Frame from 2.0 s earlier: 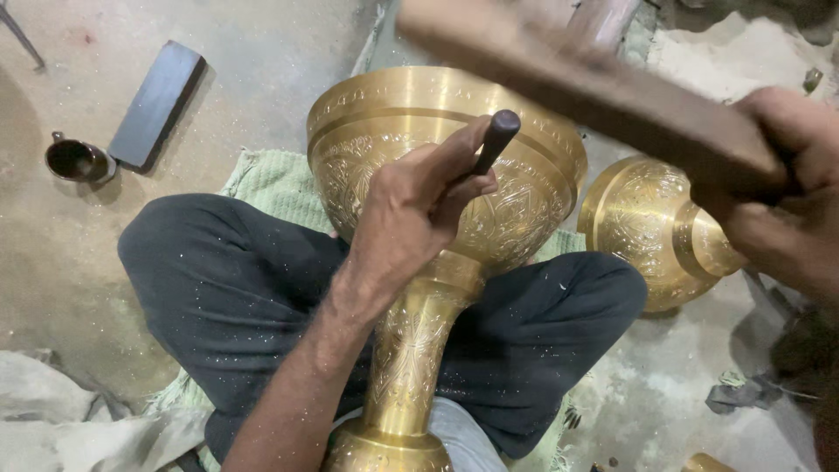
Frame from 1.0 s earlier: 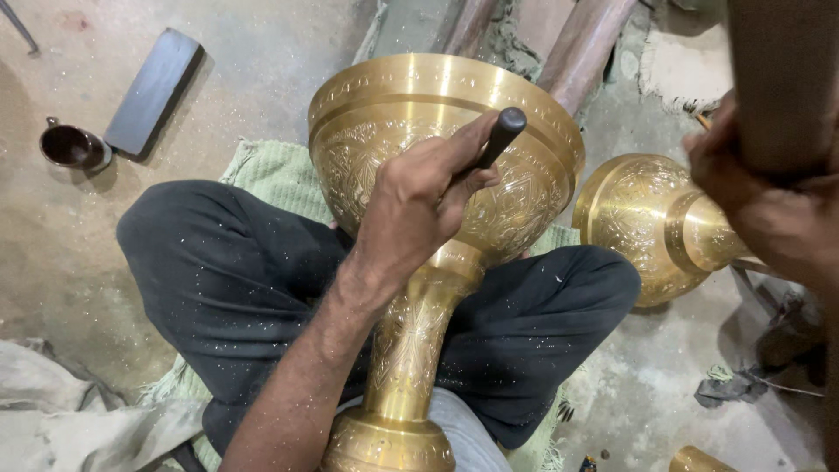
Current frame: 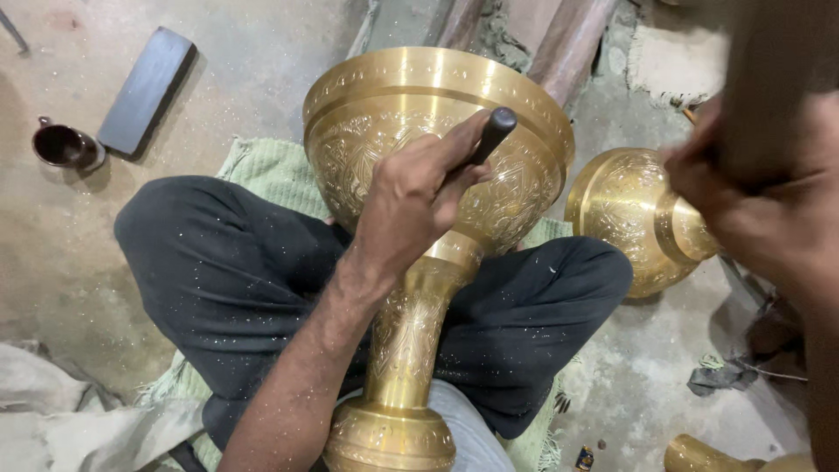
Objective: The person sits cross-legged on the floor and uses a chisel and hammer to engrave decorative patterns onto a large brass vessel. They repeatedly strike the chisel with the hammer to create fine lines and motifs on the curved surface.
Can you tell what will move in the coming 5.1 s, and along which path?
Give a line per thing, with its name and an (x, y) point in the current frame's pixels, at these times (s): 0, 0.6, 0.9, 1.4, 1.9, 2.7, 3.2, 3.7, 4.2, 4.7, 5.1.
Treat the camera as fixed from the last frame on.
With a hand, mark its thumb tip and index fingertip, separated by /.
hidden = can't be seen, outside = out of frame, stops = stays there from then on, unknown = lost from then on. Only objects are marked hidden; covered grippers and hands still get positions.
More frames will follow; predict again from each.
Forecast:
dark metal chisel: (485, 144) (494, 142) (494, 142) (501, 145) (505, 146) (520, 145) (531, 147) (541, 160) (543, 170) (538, 167) (527, 156)
wooden striking stick: (780, 81) (563, 108) (595, 86) (636, 100) (645, 112) (708, 125) (713, 138) (717, 188) (713, 217) (708, 193) (590, 153)
left hand: (478, 172)/(483, 117) (489, 159)/(498, 119) (497, 157)/(507, 110) (498, 164)/(510, 120) (505, 159)/(519, 118) (516, 162)/(535, 116) (507, 153)/(547, 122) (523, 169)/(567, 139) (519, 165)/(571, 151) (517, 161)/(568, 148) (506, 166)/(550, 135)
right hand: (678, 179)/(681, 152) (680, 195)/(677, 157) (660, 174)/(678, 148) (658, 172)/(671, 157) (655, 182)/(691, 142) (638, 183)/(654, 178) (647, 207)/(657, 201) (634, 213)/(653, 217) (631, 230)/(652, 236) (628, 227)/(647, 232) (620, 219)/(638, 217)

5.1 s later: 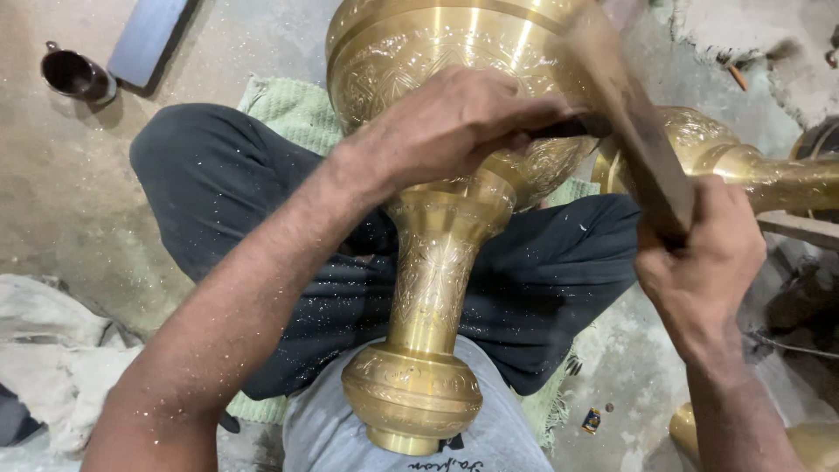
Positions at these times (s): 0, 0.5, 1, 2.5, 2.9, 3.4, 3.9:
dark metal chisel: (556, 127) (552, 110) (552, 118) (420, 87) outside (540, 61) (571, 69)
wooden striking stick: (632, 125) (782, 206) (786, 246) (549, 56) (815, 42) (816, 21) (822, 18)
left hand: (528, 139)/(587, 101) (515, 121)/(576, 85) (521, 129)/(572, 89) (450, 88)/(449, 55) (378, 26)/outside (511, 79)/(560, 24) (534, 80)/(587, 41)
right hand: (662, 206)/(686, 204) (707, 213)/(748, 197) (714, 235)/(739, 243) (667, 164)/(683, 120) (699, 164)/(740, 127) (699, 185)/(714, 169) (701, 164)/(712, 146)

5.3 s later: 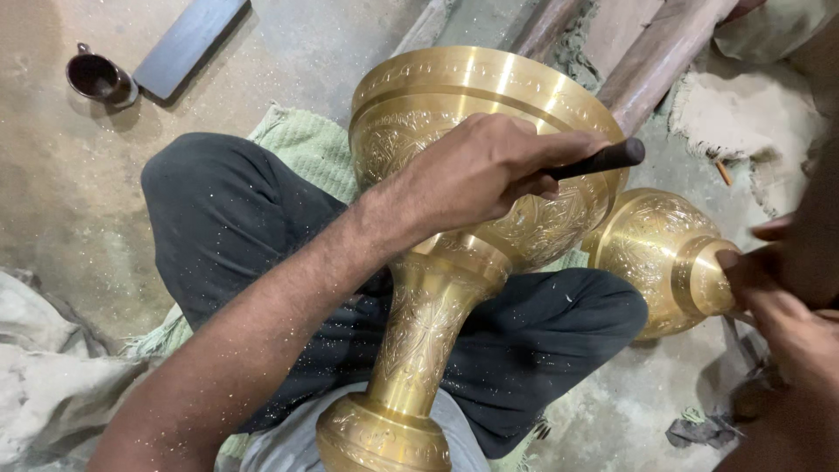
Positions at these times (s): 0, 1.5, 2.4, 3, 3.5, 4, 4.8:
dark metal chisel: (586, 164) (574, 166) (567, 165) (561, 163) (555, 154) (534, 145) (557, 146)
wooden striking stick: (815, 210) (809, 230) (665, 147) outside outside outside (684, 124)
left hand: (559, 176)/(598, 138) (549, 180)/(593, 141) (529, 168)/(581, 145) (536, 180)/(587, 133) (540, 176)/(585, 123) (543, 174)/(570, 97) (544, 166)/(573, 114)
right hand: (727, 262)/(725, 274) (700, 245)/(732, 244) (688, 269)/(708, 254) (719, 261)/(744, 261) (728, 235)/(762, 240) (834, 247)/outside (788, 262)/(811, 211)

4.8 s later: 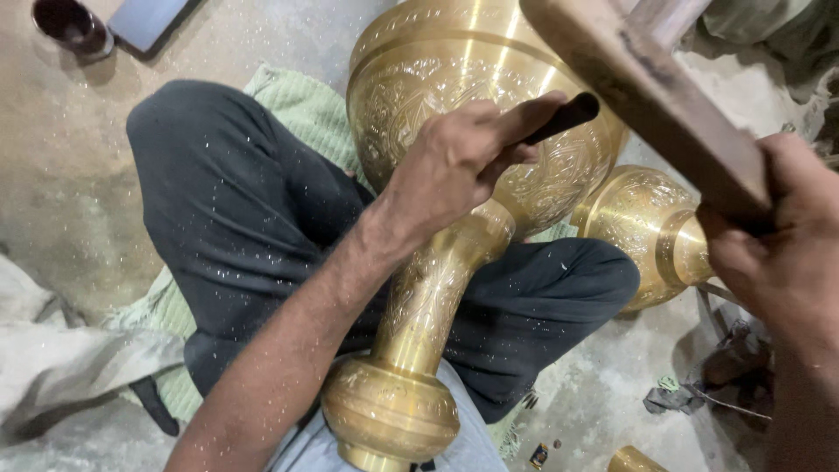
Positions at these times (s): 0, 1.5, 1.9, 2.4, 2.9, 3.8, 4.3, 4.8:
dark metal chisel: (551, 125) (524, 130) (517, 135) (512, 134) (518, 130) (549, 126) (566, 138) (574, 162)
wooden striking stick: (652, 105) (831, 91) (605, 112) (582, 112) (593, 107) (826, 119) (822, 187) (803, 236)
left hand: (538, 142)/(564, 97) (533, 159)/(531, 96) (529, 154)/(527, 114) (523, 151)/(521, 100) (523, 148)/(523, 102) (539, 151)/(568, 98) (549, 148)/(603, 112) (542, 163)/(614, 145)
right hand: (732, 217)/(749, 175) (748, 149)/(749, 164) (722, 203)/(743, 169) (701, 191)/(727, 161) (700, 194)/(712, 165) (683, 207)/(720, 183) (685, 209)/(695, 212) (657, 236)/(668, 248)

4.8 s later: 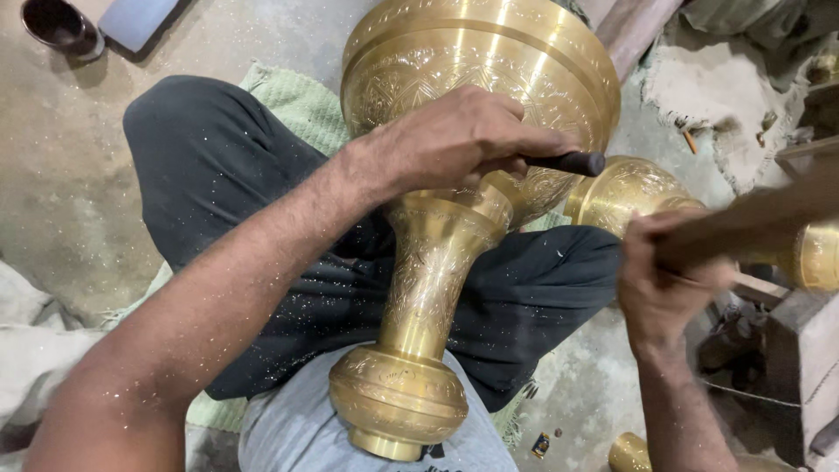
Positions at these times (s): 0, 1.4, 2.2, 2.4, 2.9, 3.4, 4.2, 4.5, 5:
dark metal chisel: (553, 160) (809, 93) (437, 130) (299, 207) (296, 274) (262, 282) (289, 276) (315, 290) (296, 277)
wooden striking stick: (760, 220) (429, 311) (422, 314) stops
large engraved brass vessel: (459, 178) (459, 178) (459, 178) (428, 194) (430, 190) (440, 192) (443, 194) (460, 204) (437, 203)
left hand: (524, 162)/(588, 144) (767, 186)/(812, 101) (457, 167)/(461, 134) (323, 213)/(316, 200) (276, 259)/(300, 254) (303, 270)/(278, 274) (254, 260)/(288, 248) (294, 269)/(323, 267) (253, 272)/(296, 262)
right hand: (634, 226)/(644, 237) (461, 238)/(425, 229) (589, 177)/(573, 169) (522, 182)/(504, 172) (522, 171)/(506, 164) (548, 178)/(534, 165) (545, 156)/(526, 148) (561, 153)/(542, 140) (507, 182)/(490, 168)

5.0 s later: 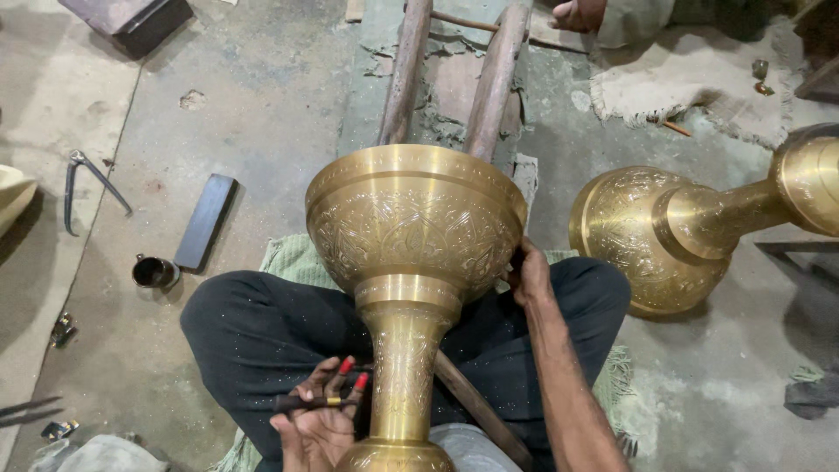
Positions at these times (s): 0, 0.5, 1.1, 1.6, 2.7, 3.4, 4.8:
dark metal chisel: (315, 403) (339, 397) (314, 363) (425, 196) (524, 228) (533, 228) (544, 235)
wooden striking stick: (477, 406) (477, 406) (477, 406) (490, 423) (654, 263) (598, 224) (626, 224)
large engraved brass vessel: (410, 275) (419, 266) (443, 282) stops
left hand: (268, 411)/(311, 386) (308, 400)/(335, 380) (323, 352)/(319, 341) (427, 230)/(428, 187) (505, 245)/(537, 205) (508, 240)/(537, 213) (524, 247)/(553, 220)
right hand: (520, 222)/(499, 216) (527, 194)/(520, 192) (547, 321)/(536, 304) (527, 456)/(525, 427) (630, 354)/(637, 332) (621, 309)/(633, 285) (609, 304)/(616, 293)

